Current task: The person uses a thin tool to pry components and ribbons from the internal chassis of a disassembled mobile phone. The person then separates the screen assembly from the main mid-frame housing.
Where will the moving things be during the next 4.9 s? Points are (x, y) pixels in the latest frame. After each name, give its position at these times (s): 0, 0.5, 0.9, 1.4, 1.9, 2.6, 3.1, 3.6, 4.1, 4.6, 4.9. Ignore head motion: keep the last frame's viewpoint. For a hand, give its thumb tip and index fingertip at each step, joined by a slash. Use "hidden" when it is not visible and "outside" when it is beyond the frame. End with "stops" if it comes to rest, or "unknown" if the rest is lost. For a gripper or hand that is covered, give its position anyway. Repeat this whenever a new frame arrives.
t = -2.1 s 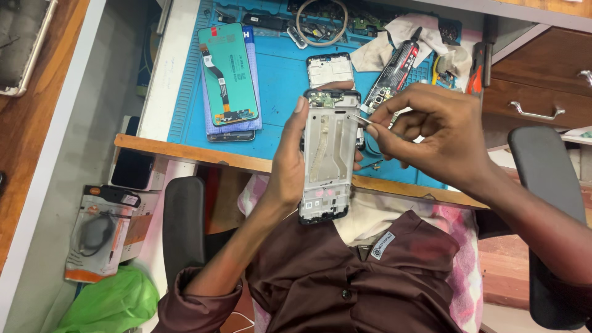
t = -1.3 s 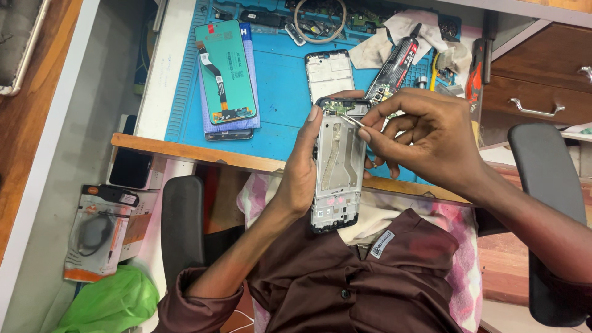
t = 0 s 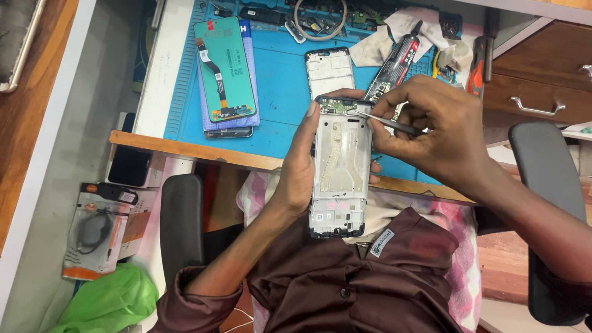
thin metal tweezers: (388, 123) (387, 124) (389, 123) (379, 120) (397, 136) (397, 118) (402, 154) (397, 196) (400, 166) (403, 139) (394, 164)
small green circuit board with white cable: (337, 107) (338, 108) (343, 111) (345, 113) (352, 116) (347, 117) (348, 126) (342, 145) (351, 116) (350, 117) (350, 136)
left hand: (307, 105)/(358, 96) (312, 105)/(361, 99) (314, 104)/(363, 100) (317, 106)/(364, 104) (318, 111)/(371, 107) (310, 110)/(361, 103) (314, 110)/(365, 105) (319, 113)/(370, 111) (318, 120)/(362, 106) (318, 117)/(361, 102) (312, 107)/(362, 101)
right hand: (375, 122)/(387, 112) (369, 121)/(379, 109) (374, 120)/(380, 109) (376, 123)/(381, 112) (388, 108)/(392, 98) (365, 130)/(370, 110) (371, 143)/(379, 129) (362, 174)/(360, 164) (369, 138)/(379, 111) (370, 130)/(371, 97) (362, 145)/(365, 127)

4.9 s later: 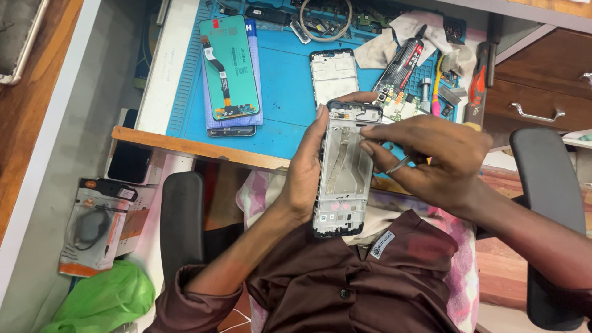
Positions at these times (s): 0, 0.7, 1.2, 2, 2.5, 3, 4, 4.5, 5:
silver phone mid-frame chassis: (345, 169) (340, 167) (339, 165) (313, 149) (314, 149) (328, 160) (348, 173) stops
thin metal tweezers: (400, 166) (411, 212) (416, 159) (421, 101) (408, 120) (388, 137) (404, 132) stops
small green circuit board with white cable: (356, 137) (356, 178) (372, 151) (389, 121) hidden hidden hidden hidden hidden
tiny phone component with orange flex tab: hidden (328, 109) (331, 108) (290, 91) (291, 90) (314, 100) (352, 122) stops
left hand: (319, 107)/(368, 103) (301, 101)/(358, 89) (302, 98)/(363, 90) (265, 88)/(320, 65) (263, 87)/(319, 66) (286, 92)/(348, 82) (325, 117)/(373, 111) (326, 118)/(377, 137) (328, 121)/(373, 124)
right hand: (367, 146)/(371, 129) (375, 188)/(379, 173) (471, 114)/(473, 103) (407, 122)/(396, 111) (395, 133)/(384, 124) (379, 150)/(371, 135) (385, 133)/(384, 115) stops

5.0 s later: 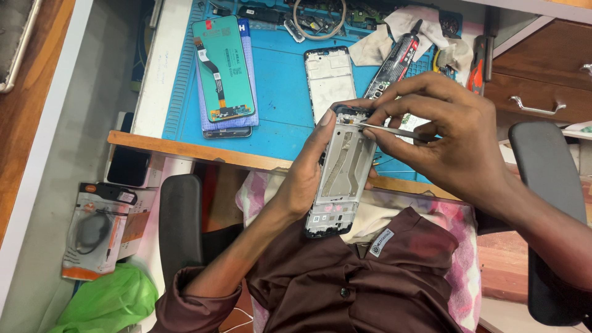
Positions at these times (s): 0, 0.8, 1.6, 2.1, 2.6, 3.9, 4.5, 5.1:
thin metal tweezers: (396, 131) (388, 133) (396, 133) (391, 136) (381, 133) (398, 130) (397, 126) (394, 138)
left hand: (320, 119)/(367, 121) (321, 116)/(366, 108) (321, 119)/(366, 106) (328, 119)/(368, 111) (324, 123)/(361, 112) (320, 125)/(370, 130) (333, 126)/(370, 107) (342, 138)/(370, 107)
right hand: (376, 131)/(376, 116) (365, 131)/(366, 115) (369, 131)/(372, 116) (369, 135)/(372, 119) (364, 134)/(362, 122) (370, 134)/(379, 118) (366, 132)/(377, 121) (367, 140)/(371, 126)

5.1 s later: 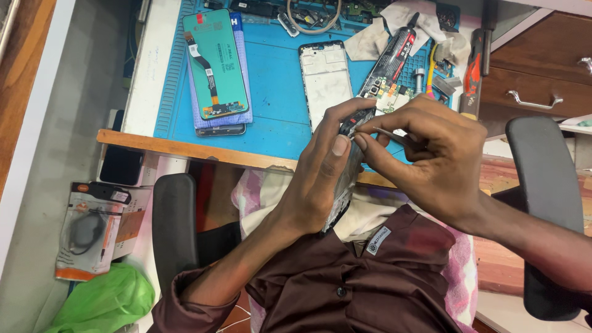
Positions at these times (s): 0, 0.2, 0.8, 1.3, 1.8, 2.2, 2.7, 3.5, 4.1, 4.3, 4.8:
silver phone mid-frame chassis: (349, 173) (351, 173) (346, 173) (346, 183) (353, 190) (340, 193) (343, 191) (345, 180) stops
thin metal tweezers: (392, 136) (391, 133) (392, 127) (400, 122) (437, 144) (422, 129) (418, 131) (390, 144) (382, 144) (374, 139) (381, 143)
tiny phone component with orange flex tab: hidden hidden hidden (342, 122) (352, 136) (346, 124) (348, 125) (354, 130) (348, 127) (346, 127) (351, 130)
left hand: (338, 137)/(367, 104) (343, 141)/(366, 111) (329, 132)/(368, 106) (314, 114)/(383, 143) (321, 122)/(384, 132) (316, 113)/(381, 144) (318, 111)/(383, 144) (330, 120)/(373, 114) (334, 125)/(378, 117) (322, 117)/(371, 107) (330, 122)/(373, 115)
right hand: (364, 138)/(368, 124) (364, 140)/(370, 130) (369, 138)/(371, 129) (380, 132)/(378, 106) (403, 138)/(417, 121) (397, 132)/(400, 105) (395, 134)/(398, 107) (382, 153)/(382, 132) (381, 155)/(379, 134) (371, 151)/(369, 130) (376, 152)/(374, 128)

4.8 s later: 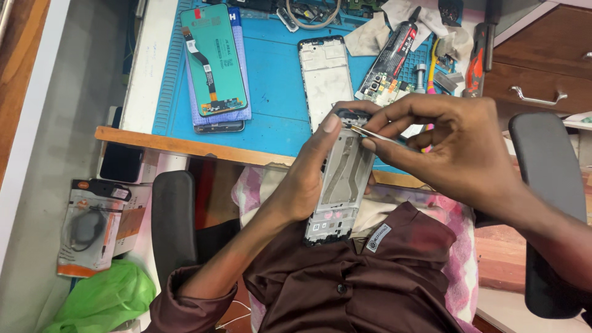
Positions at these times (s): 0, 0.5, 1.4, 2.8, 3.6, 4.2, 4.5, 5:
silver phone mid-frame chassis: (342, 177) (340, 175) (340, 175) (333, 157) (321, 143) (318, 140) (322, 140) (283, 124)
thin metal tweezers: (381, 138) (371, 132) (368, 131) (387, 116) (395, 133) (407, 134) (414, 132) (406, 120)
tiny phone component with orange flex tab: (351, 125) (345, 120) (345, 122) (365, 109) (359, 125) hidden hidden hidden
left hand: (329, 117)/(373, 110) (315, 118)/(366, 121) (322, 116)/(369, 113) (315, 110)/(332, 75) (353, 122)/(352, 115) (354, 126)/(357, 117) (361, 128)/(364, 118) (255, 71)/(236, 24)
right hand: (376, 148)/(374, 123) (369, 141)/(367, 122) (367, 136)/(366, 120) (376, 124)/(380, 104) (376, 147)/(370, 122) (374, 118)/(367, 126) (379, 121)/(371, 127) (380, 145)/(385, 132)

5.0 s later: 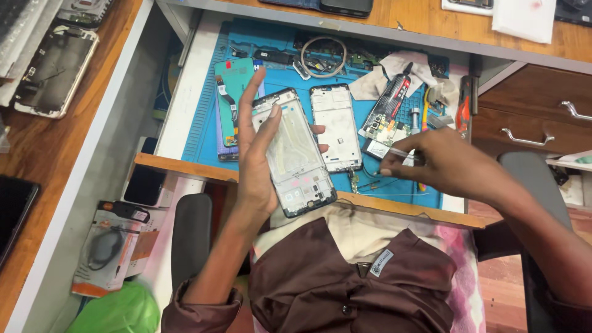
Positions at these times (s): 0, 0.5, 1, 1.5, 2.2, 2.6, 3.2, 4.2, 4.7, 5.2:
silver phone mid-frame chassis: (295, 153) (298, 156) (300, 159) (303, 161) (304, 161) (308, 161) (311, 151) (369, 186) (280, 112) (280, 124)
thin metal tweezers: (402, 154) (364, 173) (358, 171) (355, 173) (380, 155) (382, 157) (387, 172) (373, 126) (368, 107) (364, 105)
left hand: (275, 109)/(261, 71) (263, 109)/(270, 80) (264, 110)/(282, 84) (267, 111)/(285, 87) (266, 111)/(287, 90) (271, 114)/(284, 84) (248, 111)/(287, 80) (353, 187)/(364, 157) (274, 127)/(282, 87) (267, 122)/(276, 87)
right hand: (380, 175)/(384, 164) (357, 187)/(353, 179) (349, 184)/(350, 172) (353, 186)/(350, 176) (367, 170)/(362, 163) (357, 163)/(359, 166) (353, 186)/(351, 182) (381, 145)/(384, 156) (349, 123)/(371, 122) (346, 109)/(360, 107)

